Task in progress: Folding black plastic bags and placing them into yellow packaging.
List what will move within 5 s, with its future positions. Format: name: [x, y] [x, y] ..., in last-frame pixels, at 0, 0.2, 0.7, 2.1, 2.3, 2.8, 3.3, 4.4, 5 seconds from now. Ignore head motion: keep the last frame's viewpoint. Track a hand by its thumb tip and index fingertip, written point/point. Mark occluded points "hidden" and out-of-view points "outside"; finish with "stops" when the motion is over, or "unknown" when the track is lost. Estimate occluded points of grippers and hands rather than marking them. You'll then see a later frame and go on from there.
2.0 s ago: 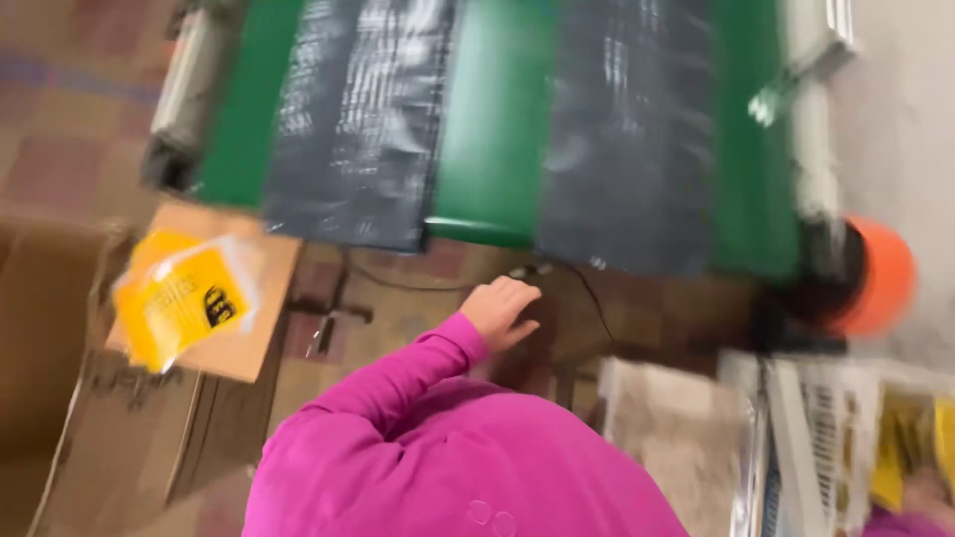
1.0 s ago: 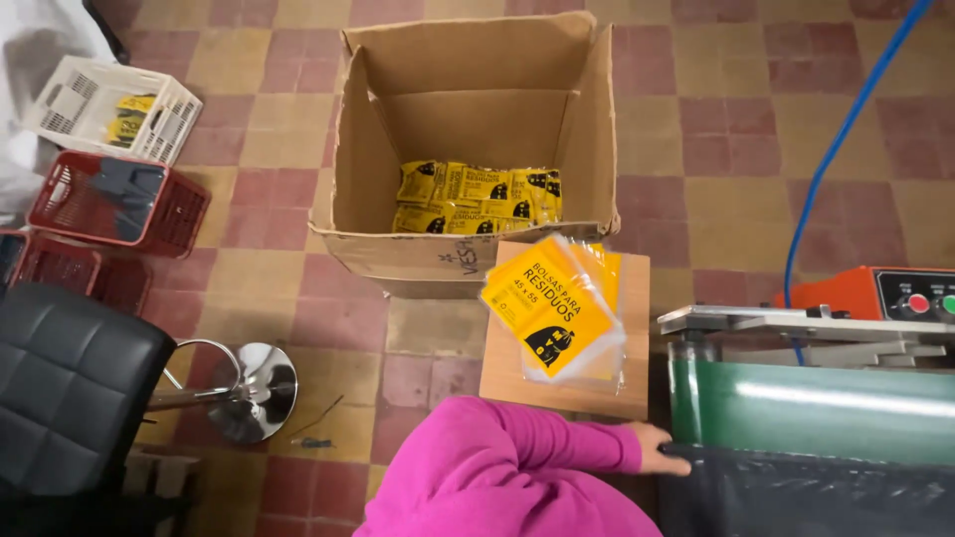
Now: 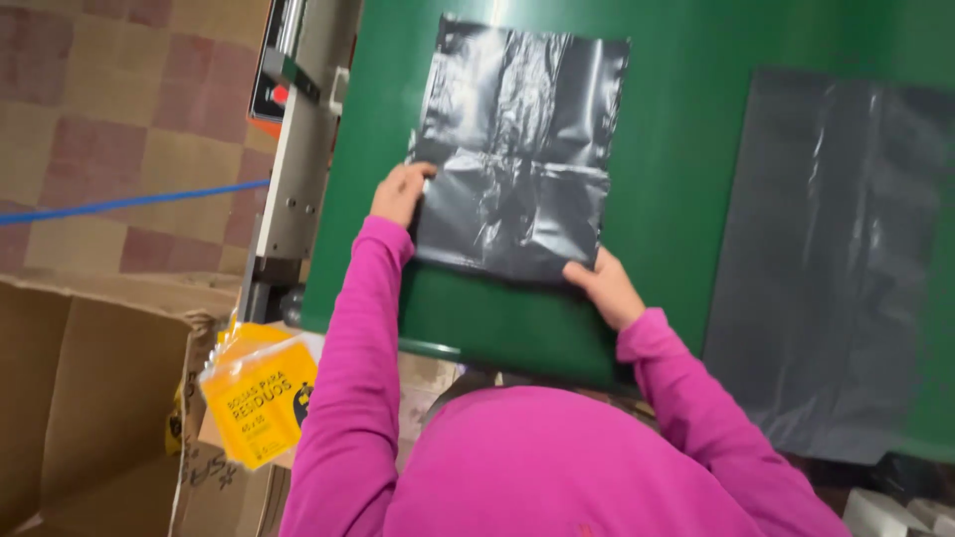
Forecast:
black plastic bag bundle: [515, 157] [521, 148] [512, 145] [487, 229] [481, 223] [530, 259] stops
black plastic bag bundle: [828, 261] [828, 261] [828, 261] [828, 261] [828, 261] [828, 261] [803, 289] [754, 242] [778, 293]
left hand: [415, 179]/[430, 174] [419, 186]/[430, 167] [419, 184]/[395, 145] [442, 271]/[432, 200] [421, 264]/[422, 240] [485, 223]/[470, 227] [619, 387]/[666, 355] [689, 228]/[677, 223] [672, 234]/[664, 225]
right hand: [569, 268]/[566, 250] [573, 264]/[584, 251] [585, 74]/[615, 19] [538, 225]/[576, 186] [524, 261]/[545, 220] [558, 303]/[550, 292] [679, 414]/[681, 392] [842, 169]/[875, 138] [901, 301]/[912, 284]

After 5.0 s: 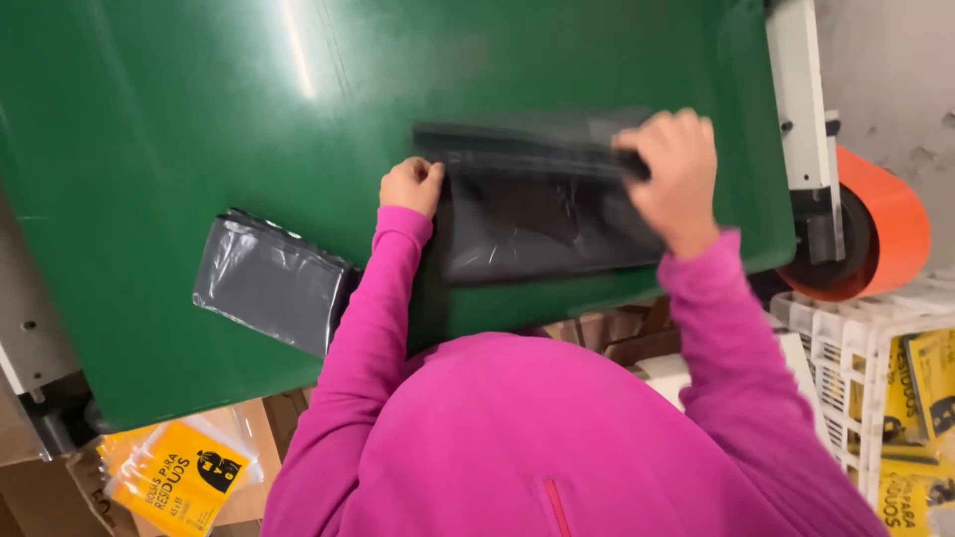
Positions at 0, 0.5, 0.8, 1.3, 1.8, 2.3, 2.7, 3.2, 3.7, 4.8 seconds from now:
black plastic bag bundle: [545, 194] [552, 237] [559, 236] [554, 255] [560, 267] [471, 218] [532, 182] [679, 344] [532, 356] [403, 388]
yellow printed packaging pouch: [182, 477] [182, 477] [182, 477] [182, 477] [182, 477] [182, 477] [189, 474] [201, 359] [406, 228] [382, 201]
left hand: [433, 174]/[426, 166] [528, 189]/[526, 146] [508, 269]/[484, 197] [541, 204]/[523, 241] [549, 187]/[525, 169] [308, 400]/[314, 402] [236, 429]/[235, 435] [190, 350]/[193, 350] [452, 261]/[445, 249] [458, 257]/[451, 247]
right hand: [626, 166]/[621, 149] [548, 201]/[554, 153] [614, 192]/[651, 146] [564, 300]/[566, 308] [631, 243]/[665, 211] [520, 193]/[532, 188] [571, 168]/[566, 164] [722, 369]/[735, 354] [594, 328]/[591, 302] [479, 317]/[488, 304]

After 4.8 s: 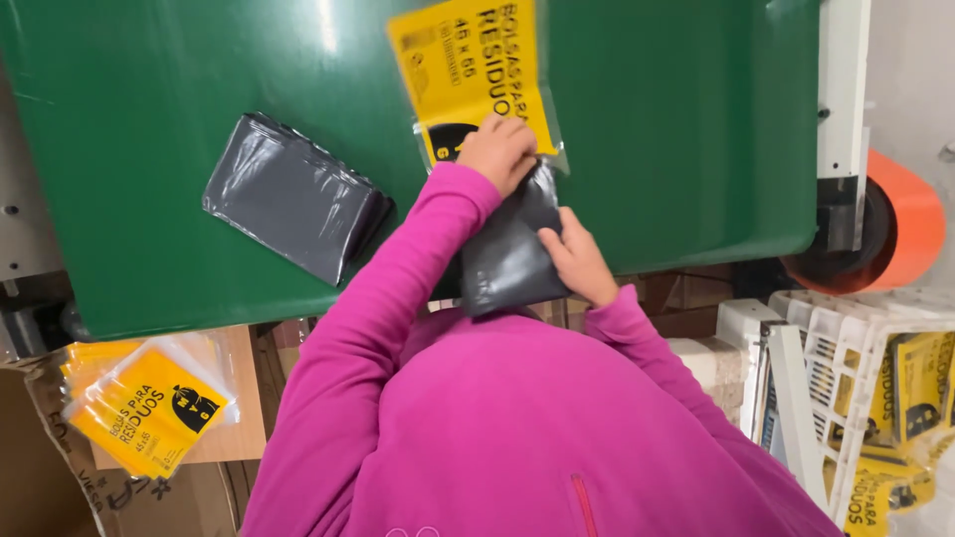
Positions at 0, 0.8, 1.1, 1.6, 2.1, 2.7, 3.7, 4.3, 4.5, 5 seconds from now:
black plastic bag bundle: [294, 197] [294, 197] [294, 197] [294, 197] [330, 198] [392, 170] [449, 242] [372, 260] [372, 266] [357, 238]
yellow printed packaging pouch: [475, 82] [441, 116] [470, 137] [514, 82] [511, 145] stops
yellow printed packaging pouch: [154, 407] [154, 407] [154, 407] [154, 407] [154, 407] [150, 409] [255, 161] [222, 134] [225, 128] [257, 124]
left hand: [533, 163]/[529, 150] [446, 227]/[439, 217] [442, 234]/[439, 225] [397, 207]/[387, 183] [279, 164]/[261, 148] [199, 364]/[178, 373] [317, 192]/[308, 176] [342, 193]/[316, 160] [329, 184]/[323, 175] [270, 223]/[275, 229]
right hand: [543, 231]/[551, 221] [572, 174]/[566, 180] [552, 188]/[550, 198] [652, 104]/[648, 124] [323, 173]/[329, 132] [384, 169]/[409, 150] [465, 230]/[461, 207] [379, 238]/[382, 217] [359, 226]/[367, 202] [356, 164]/[367, 169]

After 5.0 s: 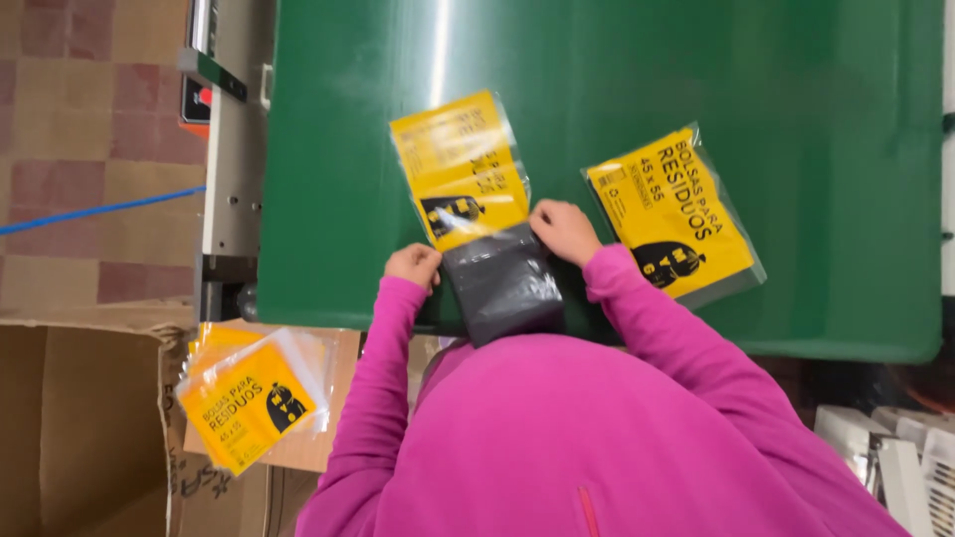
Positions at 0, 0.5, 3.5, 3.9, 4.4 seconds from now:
black plastic bag bundle: [500, 279] [546, 212] hidden hidden hidden
yellow printed packaging pouch: [460, 172] [552, 179] [499, 462] outside outside
left hand: [438, 252]/[436, 258] [471, 229]/[472, 244] outside/[418, 518] outside [766, 521]/[763, 511]
right hand: [532, 216]/[536, 221] [628, 172]/[624, 184] [550, 447]/[555, 426] outside outside

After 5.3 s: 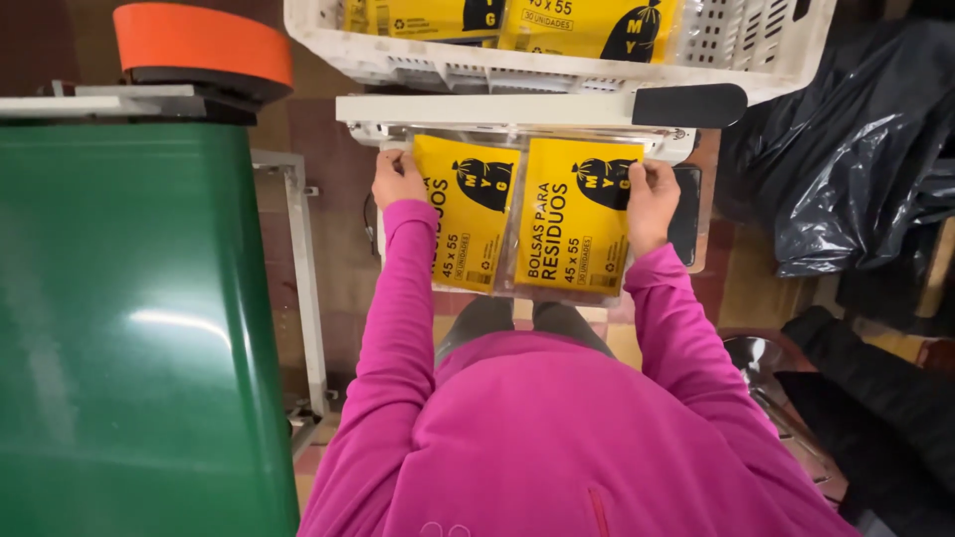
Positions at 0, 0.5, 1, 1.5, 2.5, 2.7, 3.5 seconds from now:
yellow printed packaging pouch: [466, 213] [455, 203] [458, 201] [448, 195] stops
left hand: [407, 153]/[403, 152] [398, 141]/[394, 142] [436, 151]/[408, 136] [553, 195]/[512, 149] [510, 187]/[449, 152] [509, 189]/[447, 154] [503, 198]/[439, 171]
right hand: [637, 165]/[638, 164] [629, 158]/[641, 154] [623, 142]/[638, 130] [577, 105]/[592, 96] [589, 111]/[599, 106] stops

